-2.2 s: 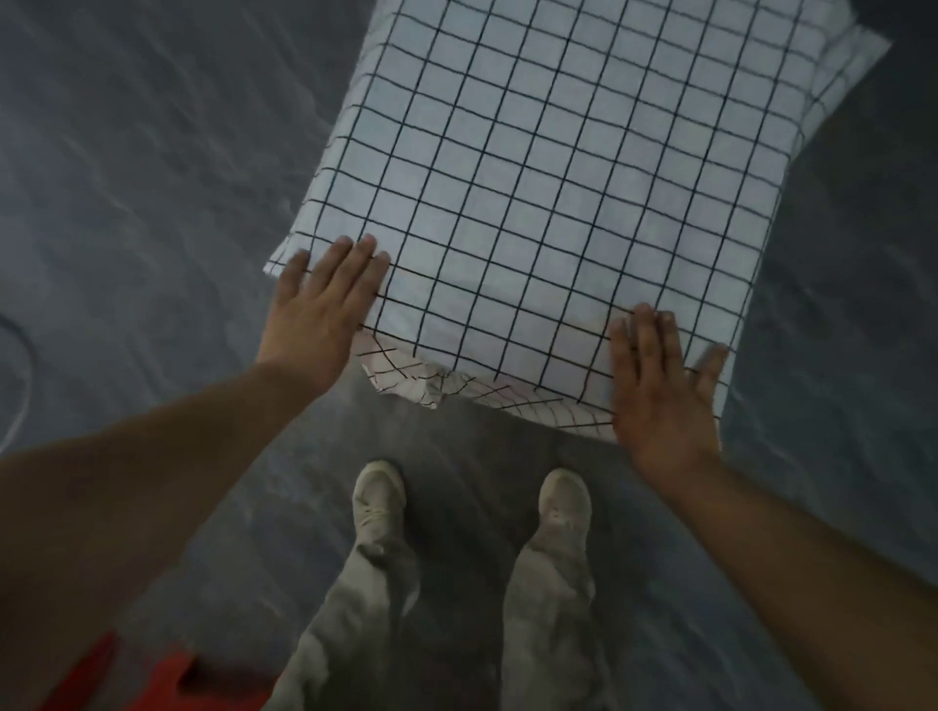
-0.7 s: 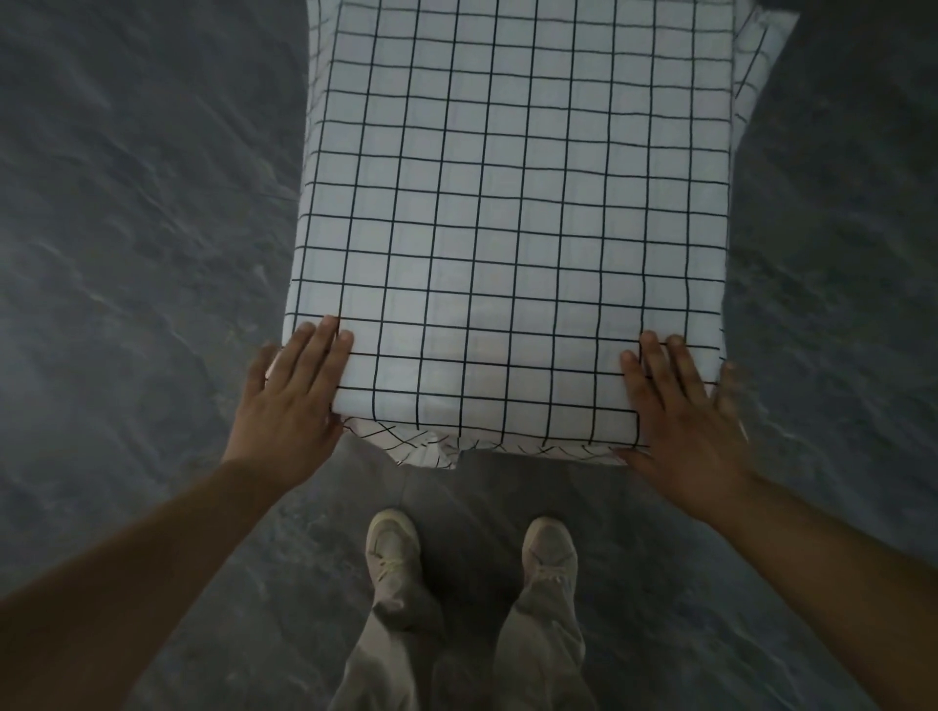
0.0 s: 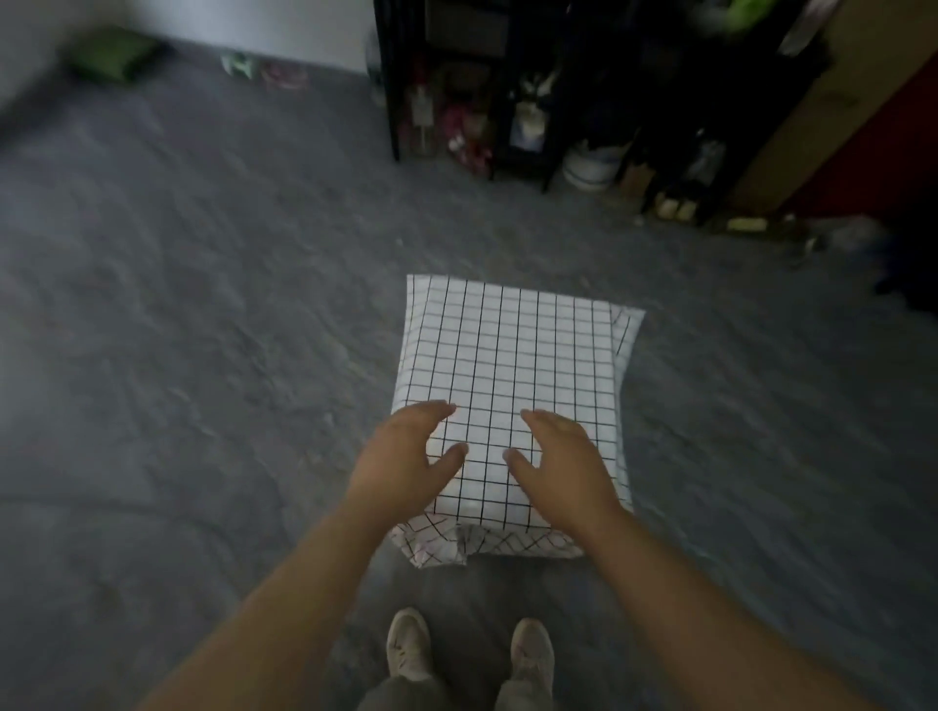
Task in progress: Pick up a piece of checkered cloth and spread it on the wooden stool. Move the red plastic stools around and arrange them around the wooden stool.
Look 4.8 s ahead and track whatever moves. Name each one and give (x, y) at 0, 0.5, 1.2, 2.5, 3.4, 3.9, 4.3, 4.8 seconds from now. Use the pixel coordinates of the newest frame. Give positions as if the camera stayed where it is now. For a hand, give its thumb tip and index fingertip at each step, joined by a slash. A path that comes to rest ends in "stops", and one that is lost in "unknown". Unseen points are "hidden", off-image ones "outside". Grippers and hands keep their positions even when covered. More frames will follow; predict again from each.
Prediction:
left hand: (464, 440)/(451, 399) (463, 437)/(437, 357) outside unknown
right hand: (507, 447)/(525, 405) (495, 430)/(508, 356) outside/(254, 651) outside outside outside outside outside

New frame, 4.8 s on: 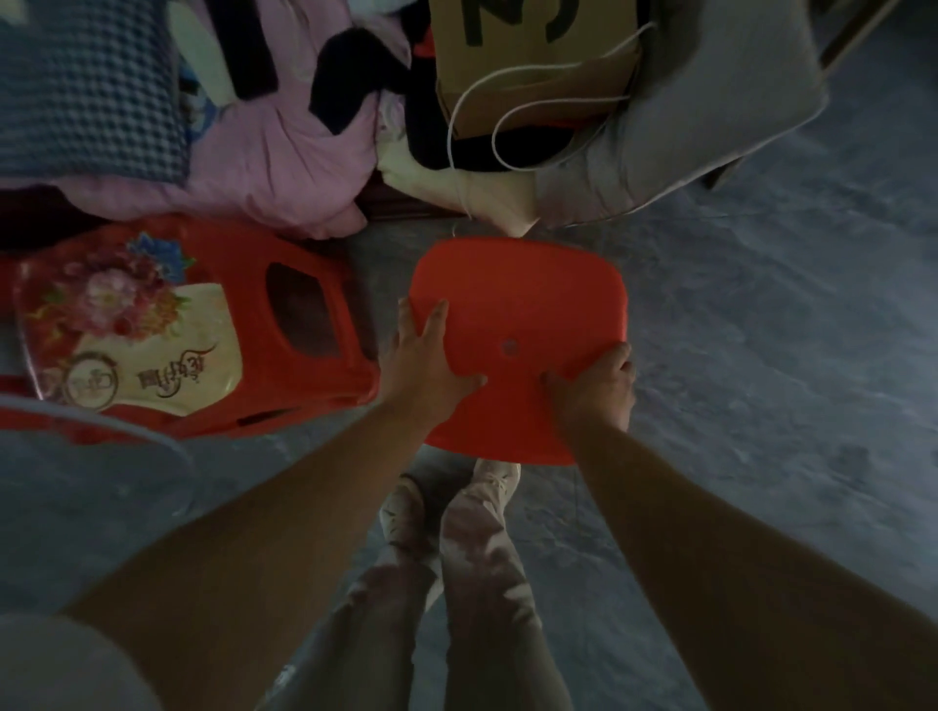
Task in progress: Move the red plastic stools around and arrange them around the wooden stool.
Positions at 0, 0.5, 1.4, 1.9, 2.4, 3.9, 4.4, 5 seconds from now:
plain red plastic stool: (511, 347) (480, 448) outside outside outside outside outside outside
left hand: (485, 377)/(438, 295) (410, 591)/(320, 479) outside outside outside outside outside unknown
right hand: (544, 370)/(633, 345) (487, 564)/(605, 504) outside outside outside outside outside outside

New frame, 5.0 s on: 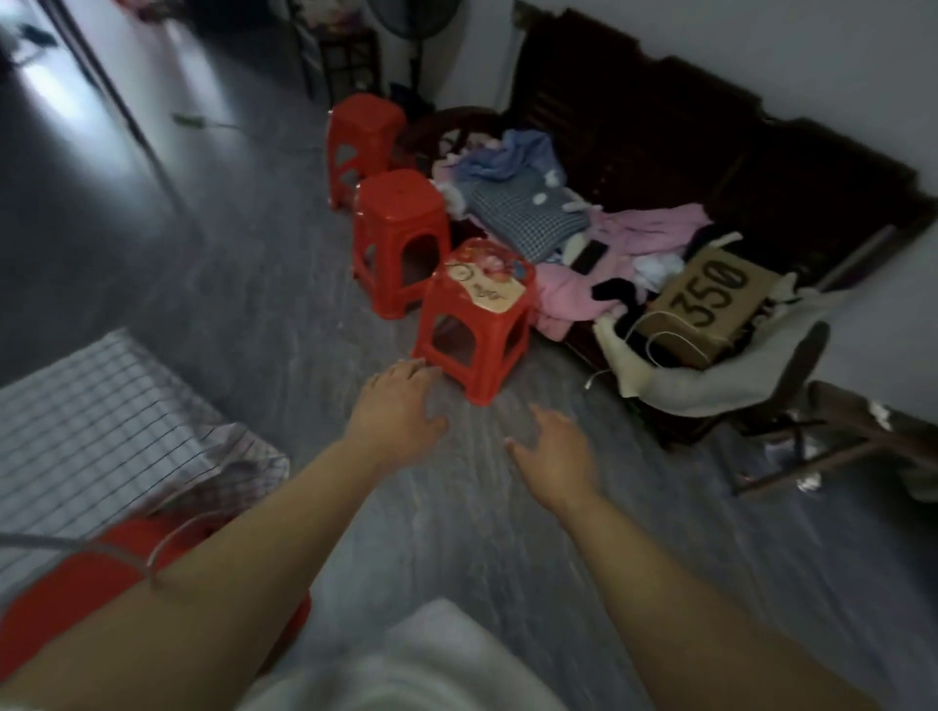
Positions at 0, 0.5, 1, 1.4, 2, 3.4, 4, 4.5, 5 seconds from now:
red stool with floral seat: (481, 301) (481, 301) (481, 301) (481, 301) (487, 304) (401, 322) (291, 375) (260, 383) (258, 394)
left hand: (444, 423)/(436, 369) (474, 307)/(464, 277) (464, 227)/(464, 210) (472, 218)/(468, 207) (475, 259)/(468, 240) (383, 283)/(352, 261) (267, 337)/(218, 324) (233, 345)/(183, 341) (229, 352)/(179, 344)
right hand: (506, 441)/(530, 410) (533, 327)/(560, 314) (507, 231)/(515, 235) (510, 223)/(518, 223) (495, 258)/(522, 262) (401, 275)/(428, 255) (281, 323)/(298, 291) (246, 331)/(257, 299) (242, 336)/(254, 302)

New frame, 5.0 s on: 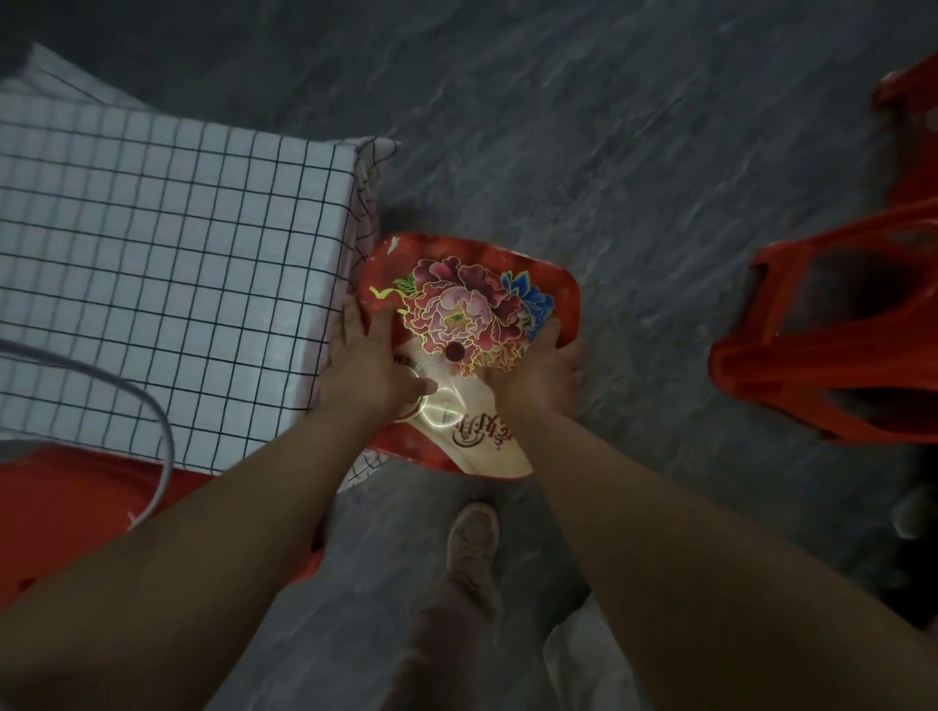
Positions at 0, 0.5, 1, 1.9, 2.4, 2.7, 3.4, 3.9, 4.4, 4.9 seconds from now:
red stool with floral seat: (462, 352) (449, 348) (430, 342) stops
plain red plastic stool: (843, 323) (843, 323) (843, 323) (931, 323) (878, 343) (868, 346) (908, 336) (891, 148) outside outside
left hand: (434, 384)/(388, 298) (460, 372)/(443, 306) (929, 472)/(928, 363) outside outside outside outside outside outside outside
right hand: (480, 369)/(559, 317) (529, 394)/(583, 331) outside outside outside outside outside outside outside outside

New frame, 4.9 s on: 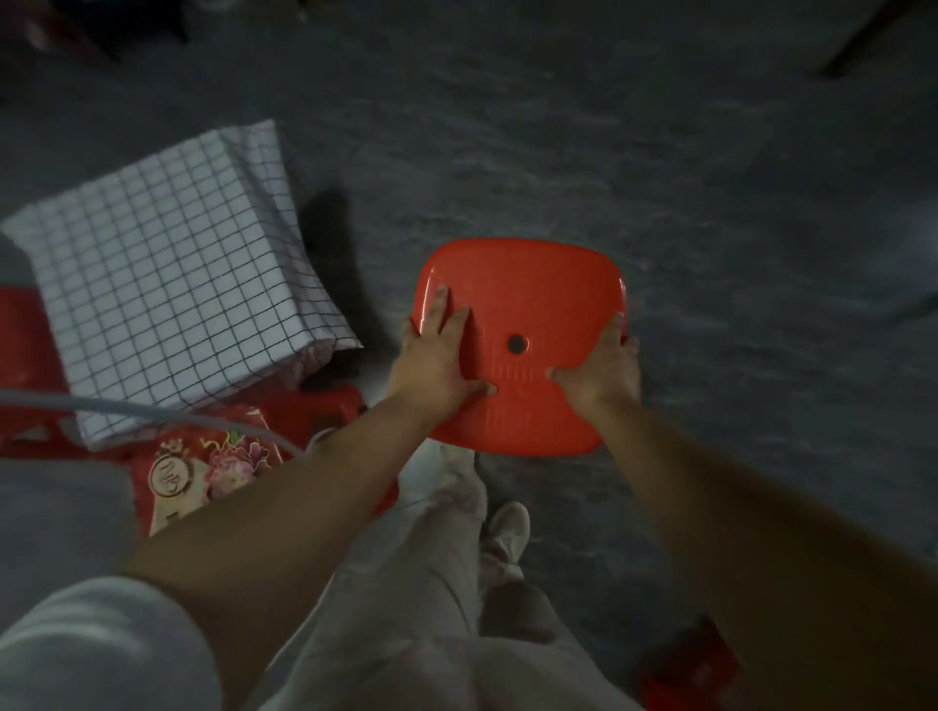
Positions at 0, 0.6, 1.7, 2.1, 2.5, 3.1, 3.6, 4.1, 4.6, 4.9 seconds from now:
plain red plastic stool: (517, 344) (411, 209) (337, 186) (347, 192) (346, 190) (346, 212) (346, 212) (346, 212) (346, 212) hidden
left hand: (493, 393)/(463, 304) (404, 255)/(360, 193) (339, 211)/(294, 186) (347, 217)/(304, 189) (347, 210)/(304, 184) (332, 193)/(268, 156) (285, 223)/(181, 190) (376, 461)/(262, 525) outside outside
right hand: (547, 370)/(623, 311) (447, 222)/(487, 158) (365, 184)/(376, 136) (376, 189)/(384, 141) (376, 187)/(380, 143) (345, 177)/(337, 124) (313, 173)/(286, 115) (339, 420)/(257, 399) outside outside

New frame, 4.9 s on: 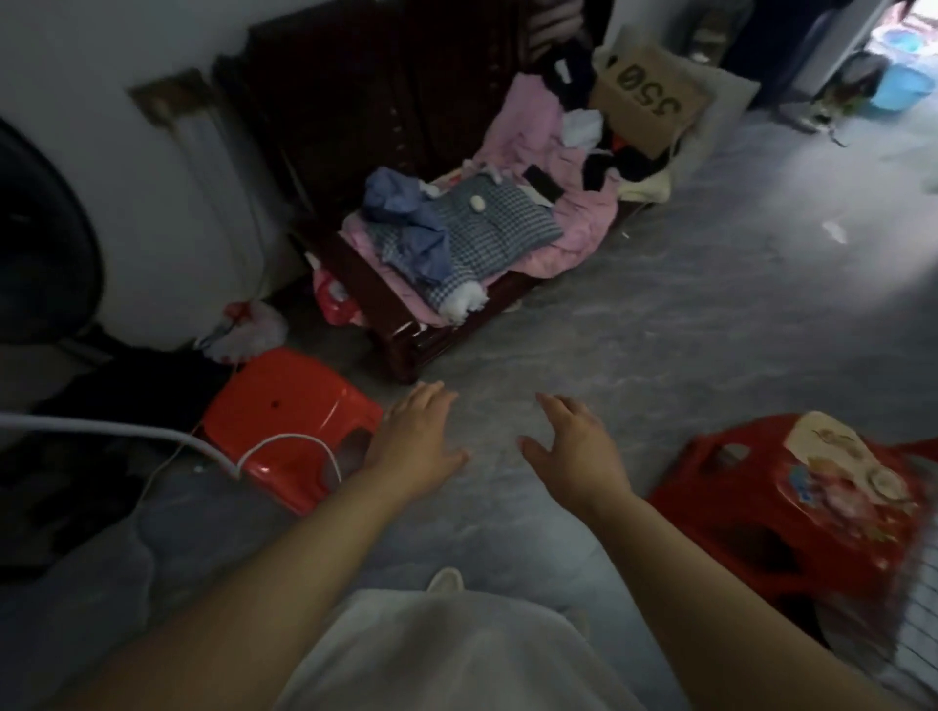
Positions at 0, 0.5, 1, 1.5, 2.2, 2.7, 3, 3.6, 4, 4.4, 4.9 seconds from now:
plain red plastic stool: (286, 418) (286, 418) (286, 418) (286, 418) (289, 418) (290, 424) (294, 429) (376, 435) (515, 517) (642, 637) outside
left hand: (471, 449)/(453, 385) (358, 453)/(316, 411) (253, 430)/(215, 417) (252, 397)/(211, 400) (282, 417)/(227, 410) (283, 423)/(229, 417) (280, 433)/(221, 417) (352, 462)/(316, 403) (500, 565)/(481, 476) (626, 698)/(632, 579) outside
right hand: (520, 433)/(542, 388) (414, 418)/(419, 374) (318, 387)/(319, 363) (277, 368)/(288, 344) (297, 391)/(301, 351) (301, 395)/(307, 357) (308, 399)/(319, 355) (404, 433)/(447, 391) (567, 555)/(621, 524) outside outside

